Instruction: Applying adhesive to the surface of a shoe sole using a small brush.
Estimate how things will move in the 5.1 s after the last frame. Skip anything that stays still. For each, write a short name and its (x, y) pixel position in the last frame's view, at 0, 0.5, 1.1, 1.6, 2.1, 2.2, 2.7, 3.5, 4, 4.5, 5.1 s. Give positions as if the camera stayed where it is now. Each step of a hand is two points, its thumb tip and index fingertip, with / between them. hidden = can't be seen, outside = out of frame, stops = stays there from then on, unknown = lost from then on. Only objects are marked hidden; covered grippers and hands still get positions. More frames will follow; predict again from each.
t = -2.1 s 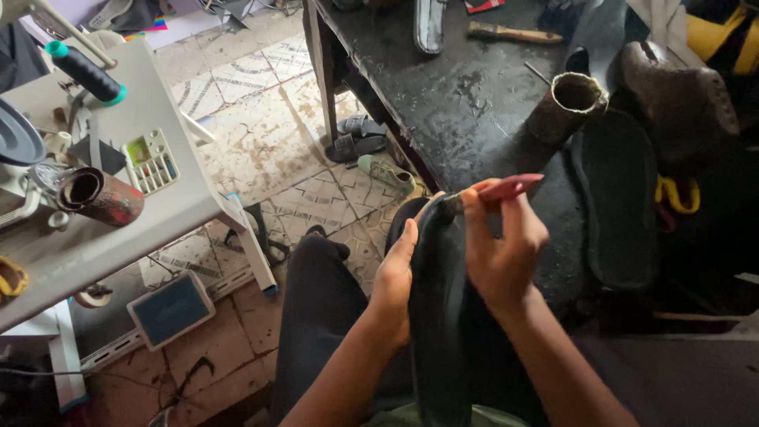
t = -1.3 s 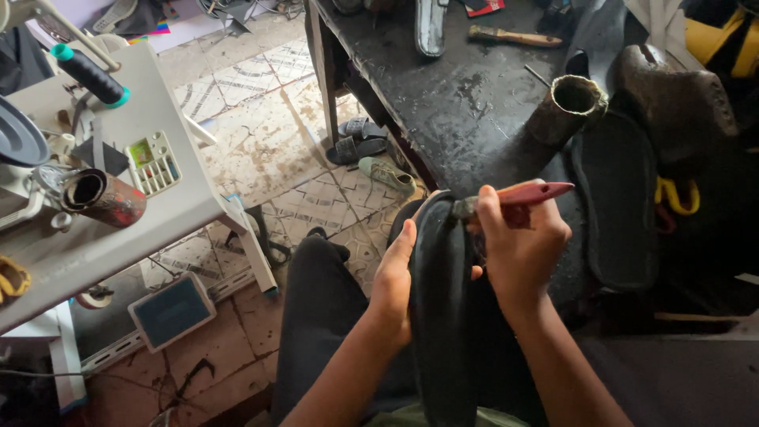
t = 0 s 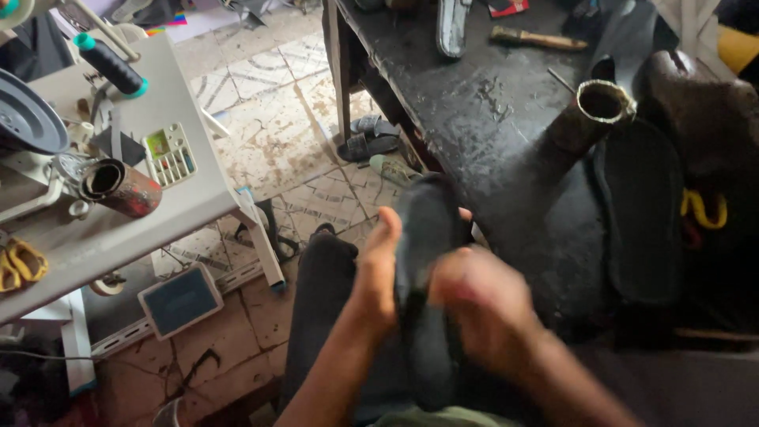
black shoe sole: (425, 291) (425, 290) (427, 267) (442, 258) (448, 227) (450, 231) (450, 227) (453, 223) (458, 209) (464, 205) (467, 204)
red-handled glue brush: (463, 291) (454, 286) (517, 264) (535, 235) (675, 51) (632, 66) (646, 60) (690, 52) (589, 130) (475, 217) (470, 225)
left hand: (376, 206)/(446, 208) (382, 201)/(453, 203) (364, 196)/(428, 184) (387, 228)/(444, 219) (402, 225)/(464, 210) (409, 226)/(465, 216) (366, 212)/(454, 201) (372, 215)/(435, 207) (375, 215)/(434, 193) (381, 221)/(436, 197) (381, 233)/(443, 221)
right hand: (448, 291)/(444, 293) (441, 278)/(439, 283) (527, 259)/(507, 257) (535, 231)/(522, 215) (678, 43)/(697, 31) (632, 64)/(643, 61) (654, 46)/(662, 45) outside/(718, 24) (647, 81)/(617, 83) (460, 222)/(465, 212) (451, 229)/(455, 221)

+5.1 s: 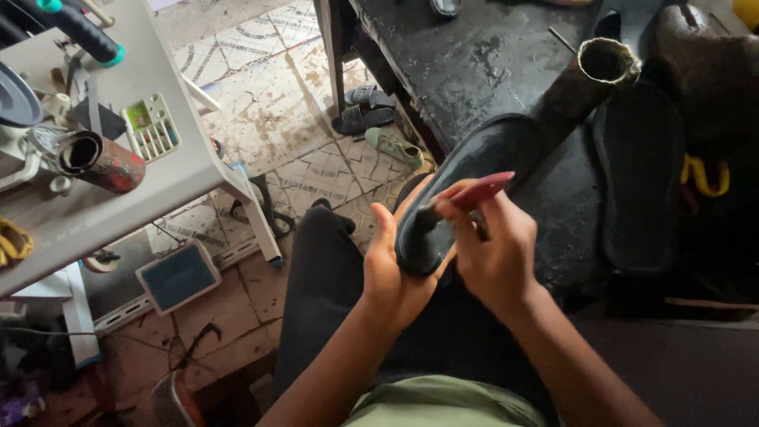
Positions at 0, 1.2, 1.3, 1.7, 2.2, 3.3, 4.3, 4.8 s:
black shoe sole: (461, 178) (461, 194) (464, 192) (466, 191) (455, 188) (456, 188) (460, 192) (461, 194)
red-handled glue brush: (464, 199) (446, 258) (449, 258) (452, 261) (499, 190) (474, 208) (467, 251) (486, 228)
right hand: (443, 204)/(448, 195) (423, 266)/(426, 259) (427, 262)/(429, 258) (430, 263)/(431, 252) (475, 199)/(479, 182) (455, 212)/(458, 212) (440, 248)/(449, 250) (460, 227)/(468, 225)

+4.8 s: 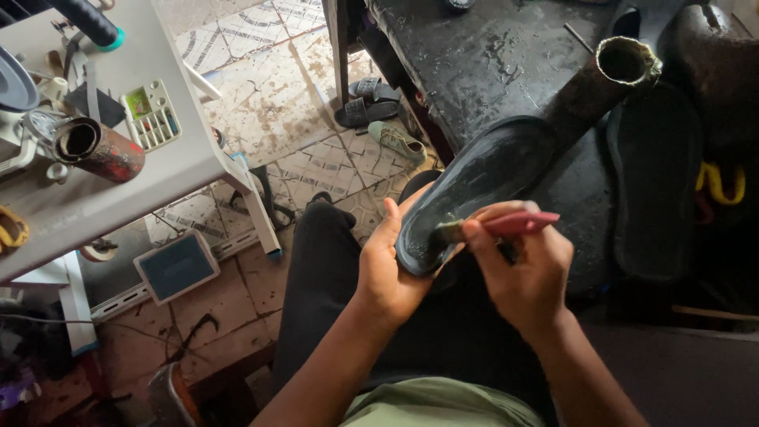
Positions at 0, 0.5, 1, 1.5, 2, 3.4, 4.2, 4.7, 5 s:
black shoe sole: (470, 192) (469, 191) (468, 190) (465, 191) (464, 185) (467, 188) (471, 181) (473, 177) (466, 187)
red-handled glue brush: (496, 227) (504, 215) (509, 208) (525, 188) (502, 189) (452, 231) (459, 211) (474, 201) (510, 158)
right hand: (469, 225)/(477, 223) (478, 214)/(487, 209) (481, 207)/(491, 206) (505, 185)/(512, 184) (475, 191)/(481, 193) (429, 242)/(442, 236) (436, 219)/(447, 212) (451, 206)/(461, 200) (481, 166)/(492, 166)

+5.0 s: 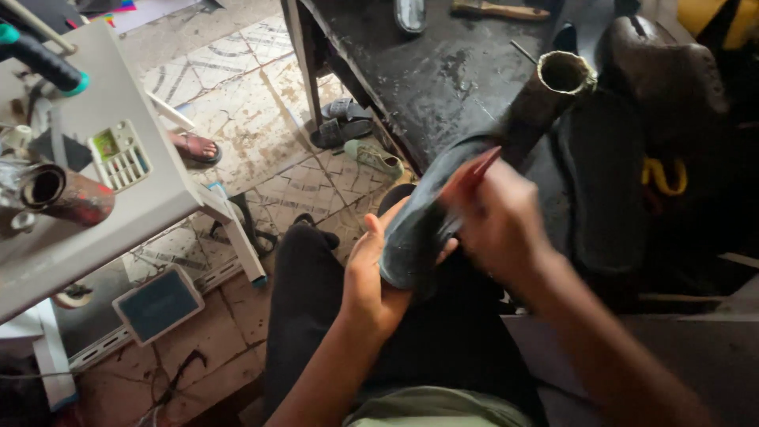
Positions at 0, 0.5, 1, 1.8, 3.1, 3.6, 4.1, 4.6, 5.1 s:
black shoe sole: (433, 209) (442, 208) (442, 209) (446, 220) (424, 249) (423, 258) (423, 259) (424, 259) (418, 265)
red-handled glue brush: (472, 178) (485, 203) (536, 148) (594, 44) hidden hidden (461, 209) (476, 181) (464, 232)
left hand: (362, 214)/(420, 197) (369, 211)/(420, 198) (367, 214)/(417, 201) (384, 219)/(424, 216) (368, 216)/(446, 213) (374, 215)/(441, 199) (376, 220)/(438, 217) (385, 222)/(431, 225) (381, 222)/(428, 218)
right hand: (446, 188)/(456, 186) (464, 210)/(472, 209) (512, 151)/(522, 151) (599, 33)/(608, 29) (640, 1)/(639, 14) (598, 81)/(592, 88) (455, 216)/(461, 212) (465, 193)/(470, 192) (461, 236)/(468, 232)

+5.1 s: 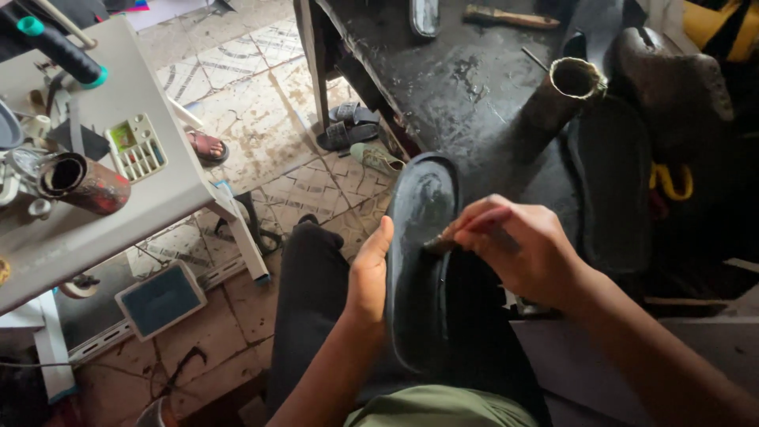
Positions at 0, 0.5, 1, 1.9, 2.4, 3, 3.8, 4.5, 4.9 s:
red-handled glue brush: (467, 228) (473, 219) (479, 174) (486, 187) (493, 174) (480, 147) (455, 171) (468, 197) (447, 257)
right hand: (464, 232)/(471, 228) (465, 222)/(469, 218) (476, 182)/(479, 179) (483, 194)/(478, 181) (482, 171)/(496, 158) (468, 146)/(487, 133) (451, 168)/(464, 152) (454, 205)/(463, 193) (433, 263)/(443, 256)

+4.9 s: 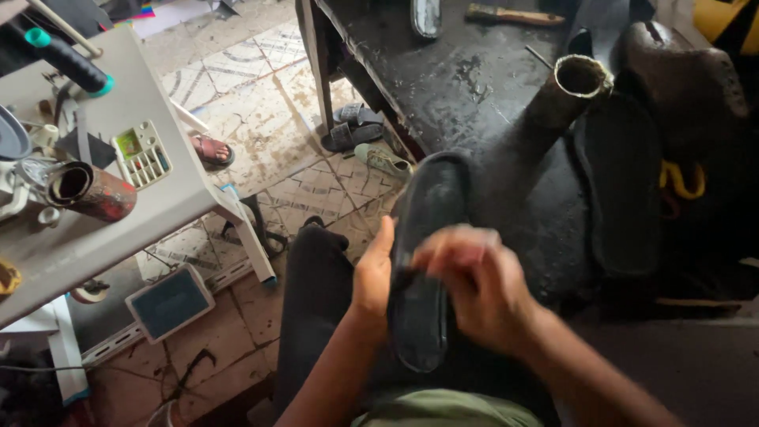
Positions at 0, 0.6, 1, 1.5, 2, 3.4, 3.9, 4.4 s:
black shoe sole: (423, 261) (426, 261) (410, 246) (417, 241) (417, 255) (400, 237) stops
red-handled glue brush: (448, 257) (448, 222) (423, 266) (457, 223) (441, 241) (419, 255) (424, 270) (430, 193)
left hand: (384, 219)/(427, 225) (388, 221)/(432, 231) (365, 215)/(411, 220) (372, 217)/(434, 221) (375, 224)/(434, 236) (359, 219)/(404, 240) (354, 210)/(398, 210) (355, 206)/(408, 204)
right hand: (434, 264)/(444, 256) (437, 226)/(448, 210) (418, 274)/(421, 273) (446, 230)/(458, 219) (438, 237)/(446, 228) (415, 257)/(417, 263) (418, 272)/(417, 272) (427, 188)/(436, 176)

